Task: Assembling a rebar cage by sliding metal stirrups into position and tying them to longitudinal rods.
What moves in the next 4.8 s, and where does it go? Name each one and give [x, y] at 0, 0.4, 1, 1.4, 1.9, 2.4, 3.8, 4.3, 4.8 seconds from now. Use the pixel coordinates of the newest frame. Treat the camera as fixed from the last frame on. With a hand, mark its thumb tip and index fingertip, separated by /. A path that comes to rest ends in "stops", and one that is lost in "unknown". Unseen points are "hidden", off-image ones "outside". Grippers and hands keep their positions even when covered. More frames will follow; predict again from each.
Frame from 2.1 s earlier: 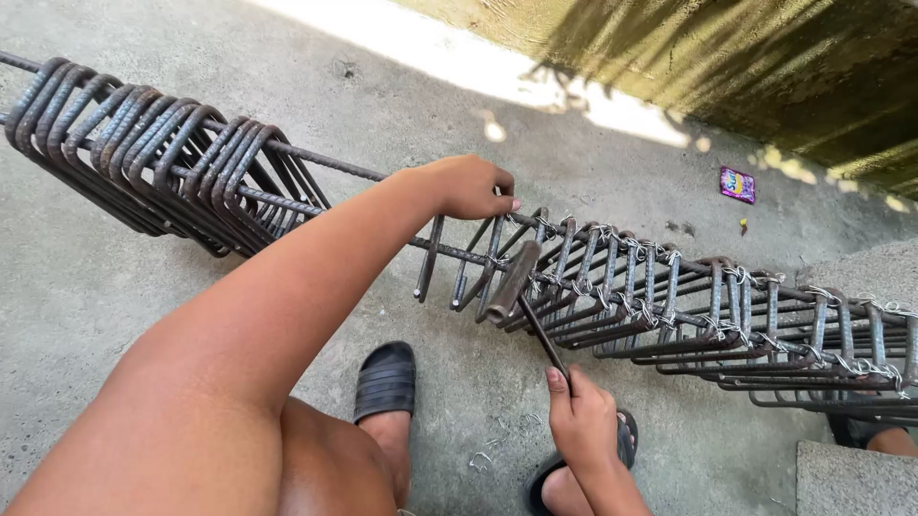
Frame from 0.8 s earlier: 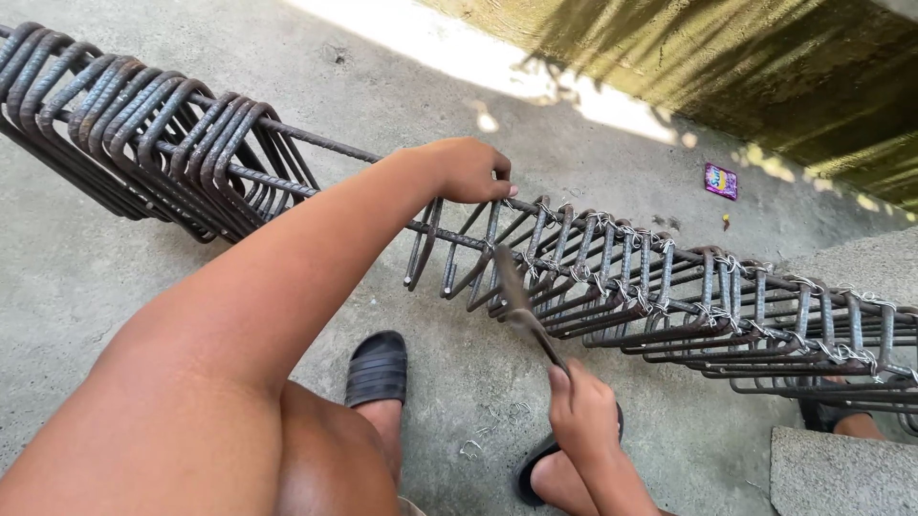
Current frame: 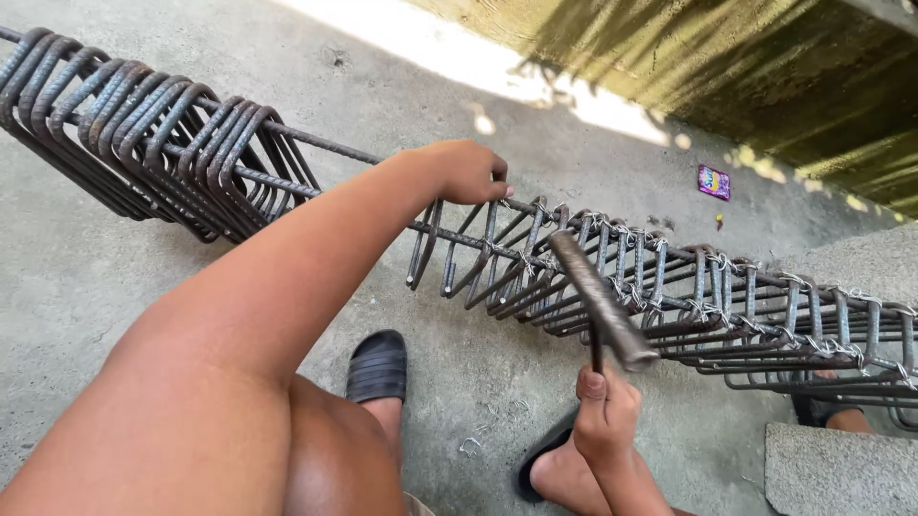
T-shaped metal tying hook: [598, 307] [662, 188] [883, 13] [846, 289] outside outside hidden [786, 228] [467, 181]
left hand: [508, 189]/[494, 185] [508, 183]/[497, 185] [555, 230]/[553, 205] [538, 229]/[536, 190] [589, 335]/[556, 302] [559, 432]/[545, 409] [506, 206]/[476, 218] [511, 195]/[482, 216] [485, 300]/[454, 274]
right hand: [591, 373]/[577, 387] [666, 285]/[658, 325] [817, 107]/[818, 155] [898, 212]/[907, 244] outside outside unknown

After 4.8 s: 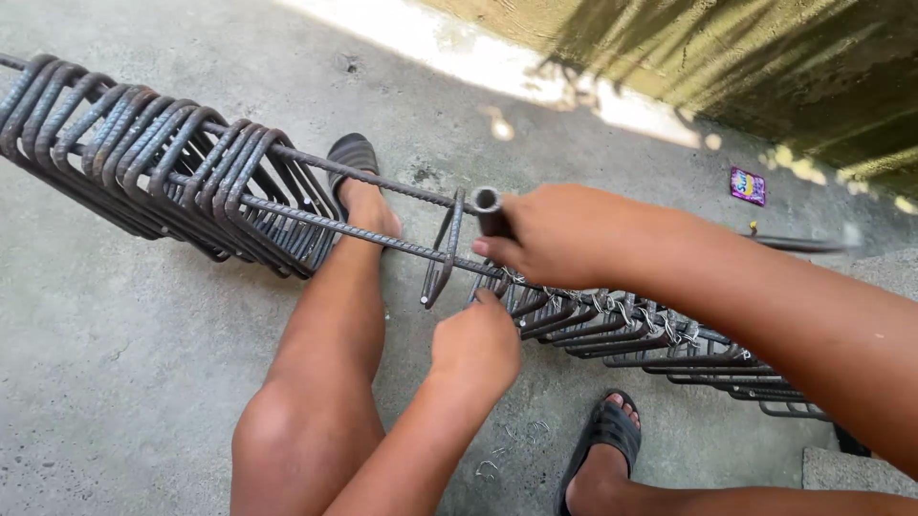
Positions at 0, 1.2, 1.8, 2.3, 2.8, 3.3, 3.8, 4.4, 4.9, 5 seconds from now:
T-shaped metal tying hook: [495, 218] [458, 243] [480, 156] [453, 181] [420, 217] [427, 225] [449, 163] [563, 166] [838, 237] [832, 243]
left hand: [507, 332]/[474, 302] [506, 329]/[483, 291] [497, 302]/[494, 301] [501, 307]/[496, 305] [507, 296]/[500, 313] [497, 306]/[495, 315] [495, 308]/[500, 300] [507, 305]/[497, 307] [530, 346]/[500, 350] [560, 368]/[534, 374]
right hand: [486, 247]/[516, 240] [468, 274]/[511, 267] [477, 189]/[533, 196] [459, 212]/[518, 208] [462, 243]/[500, 244] [441, 253]/[498, 242] [447, 188]/[504, 193] [555, 172]/[595, 200] [848, 240]/[822, 277] [831, 265]/[820, 300]

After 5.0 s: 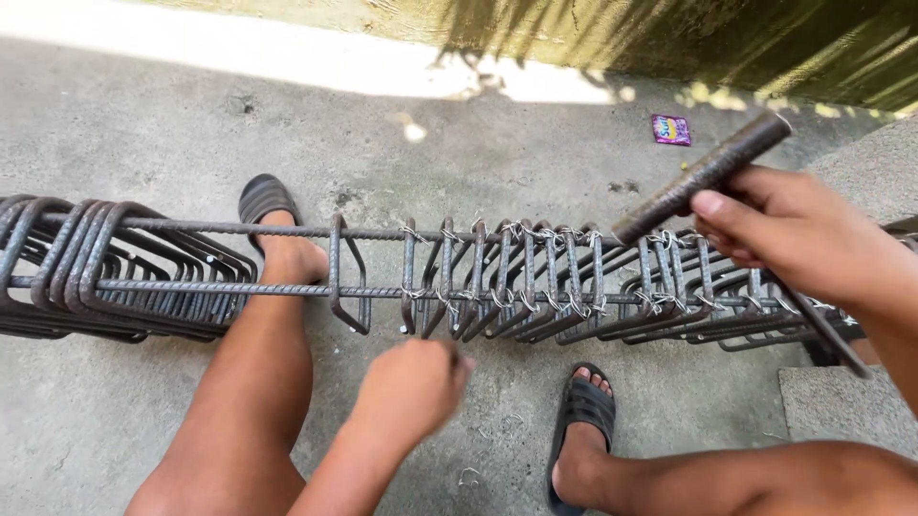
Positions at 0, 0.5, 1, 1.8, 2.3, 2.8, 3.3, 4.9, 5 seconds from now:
T-shaped metal tying hook: [706, 181] [796, 178] [798, 179] [644, 291] [676, 316] [523, 208] [527, 247] [811, 398] [806, 371]
left hand: [471, 371]/[451, 383] [324, 242]/[303, 231] [310, 240]/[288, 233] [594, 363]/[583, 316] [605, 384]/[569, 361] [413, 301]/[410, 283] [359, 259]/[366, 246] [460, 403]/[454, 401] [460, 405]/[455, 408]
right hand: [709, 204]/[709, 241] [832, 168]/[790, 192] [833, 169]/[790, 198] [668, 320]/[669, 325] [692, 371]/[707, 398] [655, 336]/[674, 376] [606, 344]/[617, 365] [642, 338]/[653, 354] [629, 317]/[635, 330]

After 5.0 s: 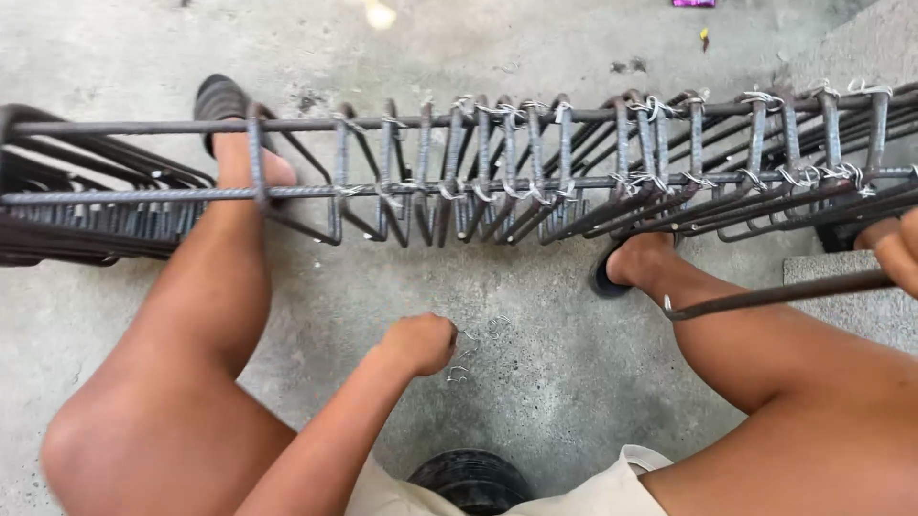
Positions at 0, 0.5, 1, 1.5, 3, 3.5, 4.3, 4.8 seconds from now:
T-shaped metal tying hook: [818, 290] [801, 334] [678, 253] [792, 274] [804, 250] [749, 270] [652, 302] [645, 275]
bent piece of tie wire: [495, 328] [498, 311] [501, 287] [562, 229] [641, 306] [537, 234] [547, 211] [538, 184]
left hand: [445, 345]/[441, 349] [490, 331]/[474, 334] [491, 292]/[485, 299] [557, 267]/[532, 276] [619, 318]/[579, 325] [511, 225]/[508, 235] [530, 191]/[547, 230] [524, 173]/[530, 240]
right hand: [627, 245]/[633, 259] [727, 291]/[736, 306] [626, 272]/[633, 292] [715, 270]/[711, 290] [714, 277]/[726, 277] [674, 248]/[671, 279] [609, 277]/[655, 267] [596, 266]/[641, 258]

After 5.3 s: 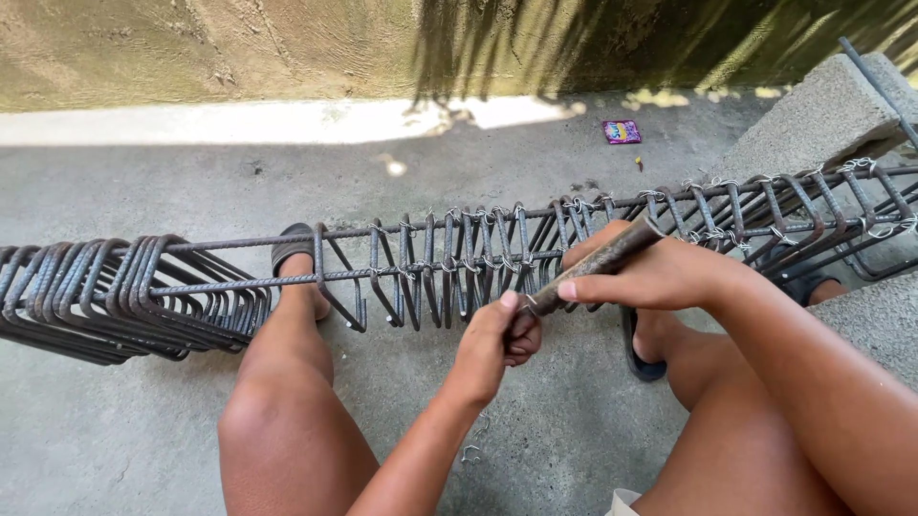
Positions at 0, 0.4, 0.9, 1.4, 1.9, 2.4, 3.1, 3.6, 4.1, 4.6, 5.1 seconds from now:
T-shaped metal tying hook: [595, 265] [592, 257] [539, 314] [540, 308] [621, 302] [616, 327] [503, 390] [487, 329] stops
bent piece of tie wire: [526, 302] [487, 302] [496, 284] [505, 265] [515, 244] [522, 253] [458, 282] [528, 272] [547, 272] [537, 284] [521, 287]
left hand: [517, 295]/[520, 331] [460, 259]/[498, 276] [453, 257]/[468, 283] [442, 268]/[467, 297] [530, 267]/[554, 268] [505, 211]/[541, 249] [438, 234]/[428, 284] [513, 263]/[496, 268] [533, 261]/[533, 265] [528, 262]/[528, 279] [517, 254]/[524, 264]
right hand: [580, 283]/[573, 292] [554, 273]/[564, 279] [505, 320]/[519, 338] [509, 316]/[510, 310] [583, 325]/[578, 322] [589, 371]/[601, 371] [522, 395]/[522, 393] [592, 251]/[594, 255] [561, 257]/[560, 246] [557, 254]/[549, 259] [561, 239]/[562, 275]

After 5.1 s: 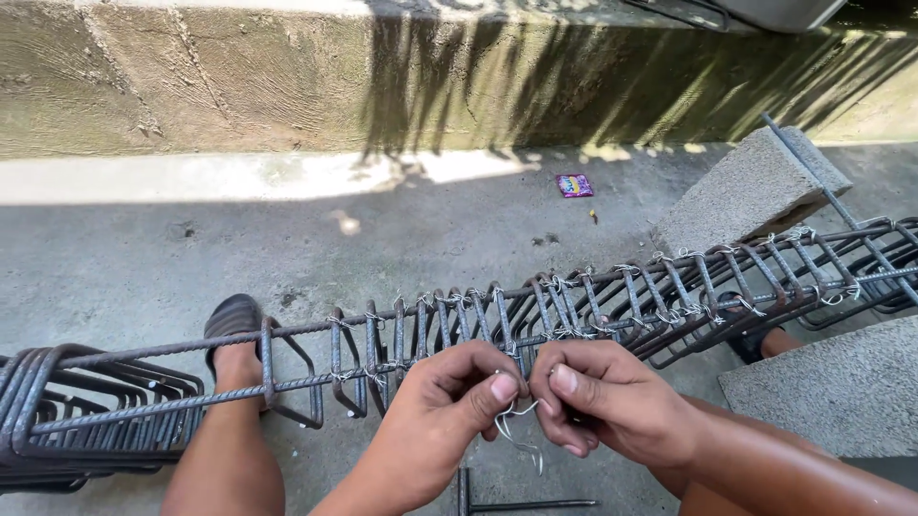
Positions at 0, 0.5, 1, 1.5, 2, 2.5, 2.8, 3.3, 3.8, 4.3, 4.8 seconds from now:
bent piece of tie wire: [516, 427] [543, 366] [541, 346] [520, 344] [530, 391] [532, 375] [534, 408] [555, 310] [542, 394] [525, 398] [533, 353]
left hand: [509, 387]/[516, 393] [476, 364]/[484, 346] [524, 373]/[523, 355] [509, 344]/[523, 372] [523, 400]/[511, 434] [516, 396]/[497, 423] [510, 421]/[481, 429] [525, 382]/[515, 406] [538, 407]/[504, 409] [512, 406]/[477, 409] [523, 364]/[502, 377]
right hand: [558, 372]/[561, 410] [594, 333]/[581, 353] [575, 302]/[568, 330] [559, 305]/[549, 340] [541, 378]/[570, 410] [546, 368]/[559, 406] [556, 358]/[580, 396] [583, 305]/[591, 351] [569, 330]/[603, 364] [576, 337]/[612, 376] [567, 369]/[582, 408]

